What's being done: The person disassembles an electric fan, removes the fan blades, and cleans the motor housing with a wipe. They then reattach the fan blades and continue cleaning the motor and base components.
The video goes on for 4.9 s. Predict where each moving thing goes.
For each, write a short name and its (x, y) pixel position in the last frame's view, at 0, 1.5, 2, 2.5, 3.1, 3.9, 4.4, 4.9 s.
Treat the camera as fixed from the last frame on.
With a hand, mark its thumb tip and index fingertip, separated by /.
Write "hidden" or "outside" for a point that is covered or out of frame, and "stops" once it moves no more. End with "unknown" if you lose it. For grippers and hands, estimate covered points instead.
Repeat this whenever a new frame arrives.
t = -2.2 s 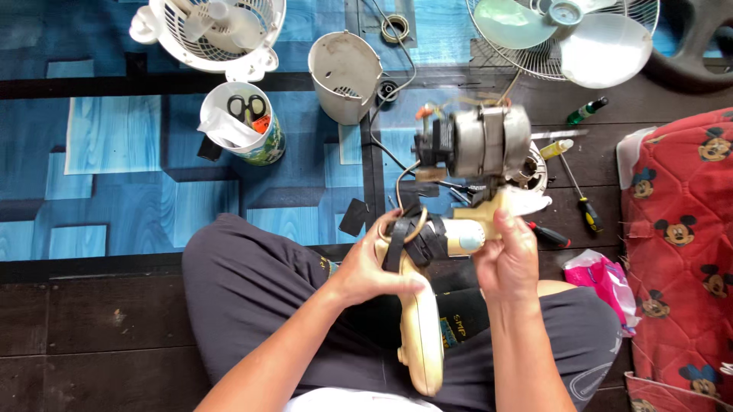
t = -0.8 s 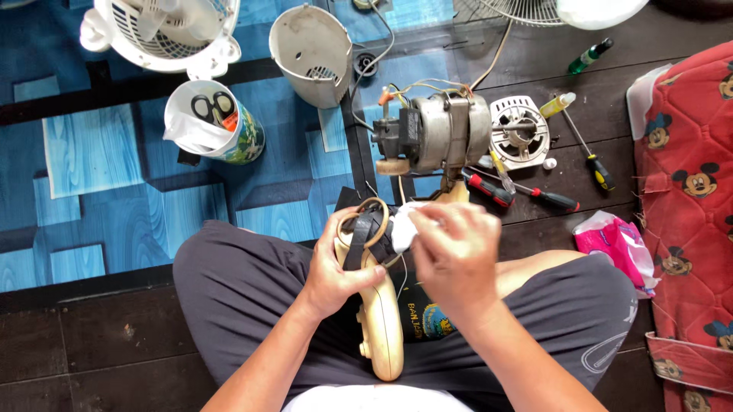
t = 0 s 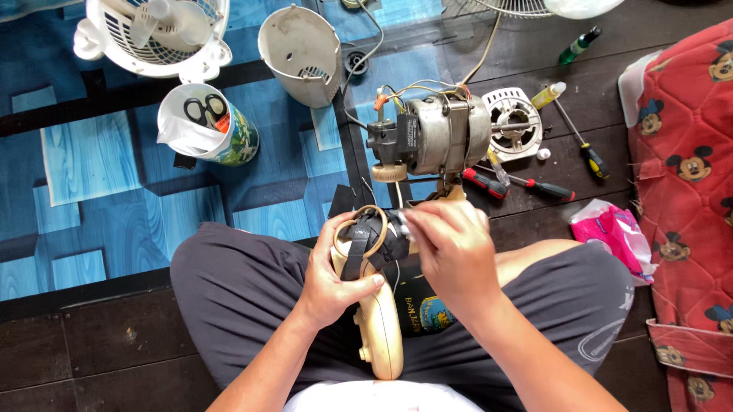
fan motor assembly with cream base: (407, 212) (424, 214) (403, 220) (386, 245) (370, 232) (399, 216) (388, 192) (382, 124)
crumpled white wipe: (405, 225) hidden (477, 213) (416, 251) hidden hidden hidden hidden
left hand: (379, 281)/(358, 217) (450, 308)/(406, 270) (438, 310)/(396, 272) (438, 341)/(392, 302) (429, 325)/(390, 297) (411, 310)/(384, 265) (416, 271)/(381, 238) (393, 198)/(365, 164)
right hand: (409, 234)/(408, 221) (440, 169)/(416, 175) (488, 223)/(490, 215) (424, 261)/(422, 247) (380, 245)/(370, 237) (457, 218)/(431, 229) (430, 195)/(410, 205) (407, 145)/(398, 146)

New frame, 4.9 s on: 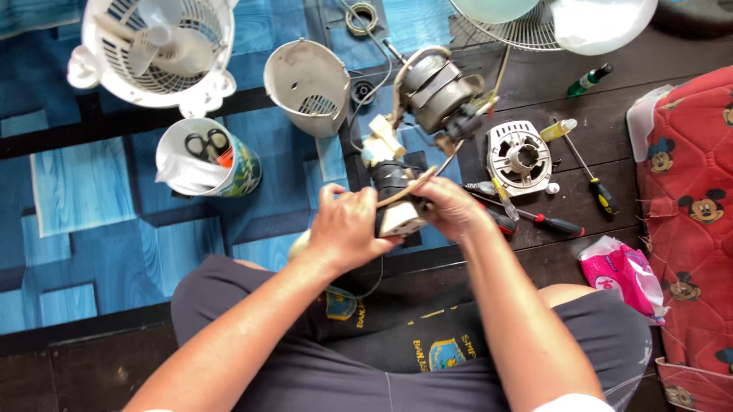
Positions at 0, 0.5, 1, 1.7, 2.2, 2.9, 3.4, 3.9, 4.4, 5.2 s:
fan motor assembly with cream base: (389, 169) (382, 170) (383, 168) (387, 172) (394, 190) stops
crumpled white wipe: hidden hidden hidden (454, 193) (431, 212) (425, 217) (430, 212) (465, 199) (389, 244) (434, 231)
left hand: (399, 243)/(371, 208) (381, 235)/(365, 200) (377, 231)/(361, 196) (383, 237)/(367, 169) (362, 185)/(423, 199) (388, 217)/(429, 204) (366, 225)/(414, 187) (358, 236)/(415, 201) (388, 232)/(414, 209) (358, 237)/(428, 218)
right hand: (414, 185)/(404, 184) (401, 190)/(392, 188) (402, 190)/(394, 192) (477, 185)/(458, 182) (437, 220)/(444, 202) (436, 225)/(440, 213) (438, 221)/(440, 208) (463, 203)/(463, 194) (394, 254)/(398, 248) (432, 233)/(438, 212)

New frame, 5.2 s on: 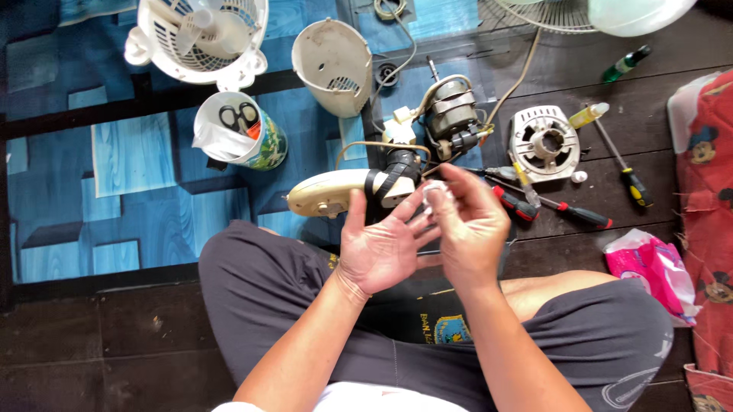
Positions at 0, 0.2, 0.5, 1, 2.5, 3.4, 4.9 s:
crumpled white wipe: (434, 192) (421, 205) (379, 240) (398, 227) (389, 230) (433, 190) (403, 212)
left hand: (358, 194)/(432, 182) (327, 202)/(431, 185) (374, 240)/(412, 177) (365, 219)/(397, 184) (328, 209)/(400, 189) (322, 204)/(387, 182) (395, 230)/(390, 221)
right hand: (432, 194)/(439, 174) (422, 213)/(430, 194) (386, 237)/(379, 229) (402, 230)/(400, 221) (403, 224)/(402, 215) (431, 203)/(435, 193) (485, 193)/(413, 194)

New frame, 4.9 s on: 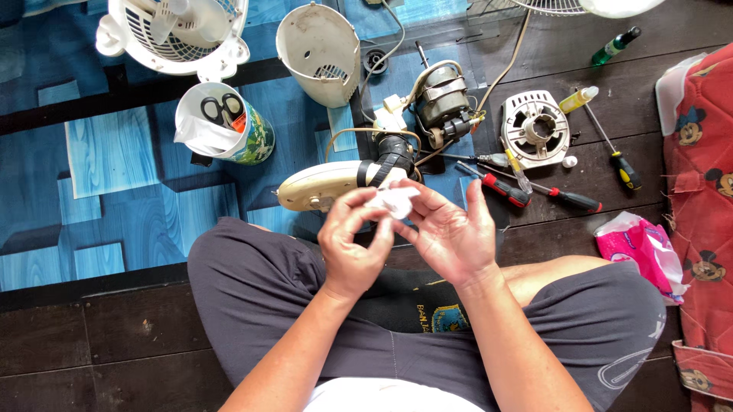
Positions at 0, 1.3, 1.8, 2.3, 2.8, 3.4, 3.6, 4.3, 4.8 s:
fan motor assembly with cream base: (392, 143) (392, 143) (392, 143) (396, 141) (392, 139) (415, 157) (421, 165) (406, 236) (423, 235)
crumpled white wipe: (395, 201) (543, 166) (594, 190) (592, 179) stops
left hand: (388, 220)/(382, 212) (497, 195)/(496, 169) (431, 178)/(429, 166) (296, 142)/(299, 146) (303, 144)/(307, 148) (406, 133)/(413, 145) (424, 150)/(424, 138) (437, 261)/(411, 217) (451, 272)/(424, 219)
right hand: (479, 180)/(405, 183) (577, 162)/(581, 152) (601, 159)/(613, 150) (393, 151)/(414, 160) (381, 155)/(407, 158) (412, 183)/(432, 163) (418, 193)/(436, 161) (425, 267)/(428, 209) (428, 264)/(434, 205)

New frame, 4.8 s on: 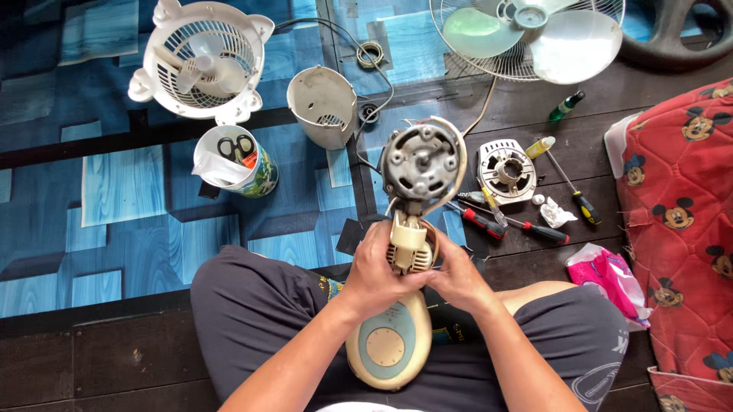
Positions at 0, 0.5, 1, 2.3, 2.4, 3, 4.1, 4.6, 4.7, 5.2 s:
fan motor assembly with cream base: (408, 246) (389, 250) (393, 240) (399, 240) stops
left hand: (433, 276)/(409, 230) (416, 274)/(386, 235) (418, 258)/(390, 239) (408, 235)/(393, 245) stops
right hand: (412, 277)/(416, 225) (473, 195)/(476, 166) (414, 163)/(421, 145) (429, 157)/(453, 151) (428, 152)/(454, 153) (429, 162)/(455, 153) (429, 150)/(453, 155) (426, 157)/(460, 155) (422, 162)/(462, 153) (431, 164)/(450, 154)

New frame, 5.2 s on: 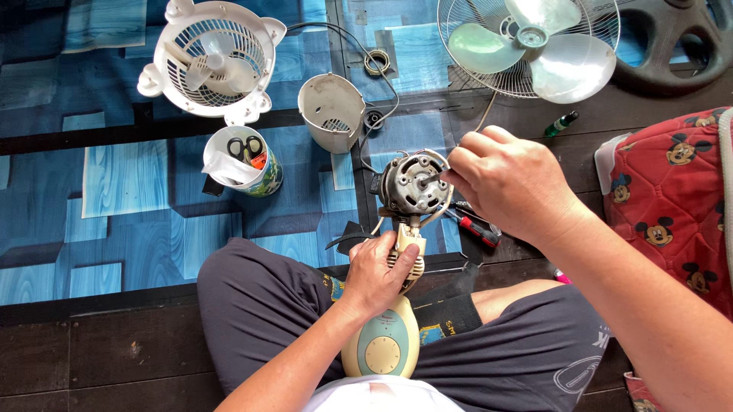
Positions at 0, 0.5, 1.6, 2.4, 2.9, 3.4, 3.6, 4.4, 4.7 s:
right hand: (443, 178)/(461, 170) (442, 179)/(473, 170) (442, 179)/(458, 167) (437, 169)/(462, 168) (436, 167)/(464, 171) (433, 170)/(469, 170) (429, 177)/(471, 164) (445, 181)/(458, 165) (436, 169)/(470, 172)

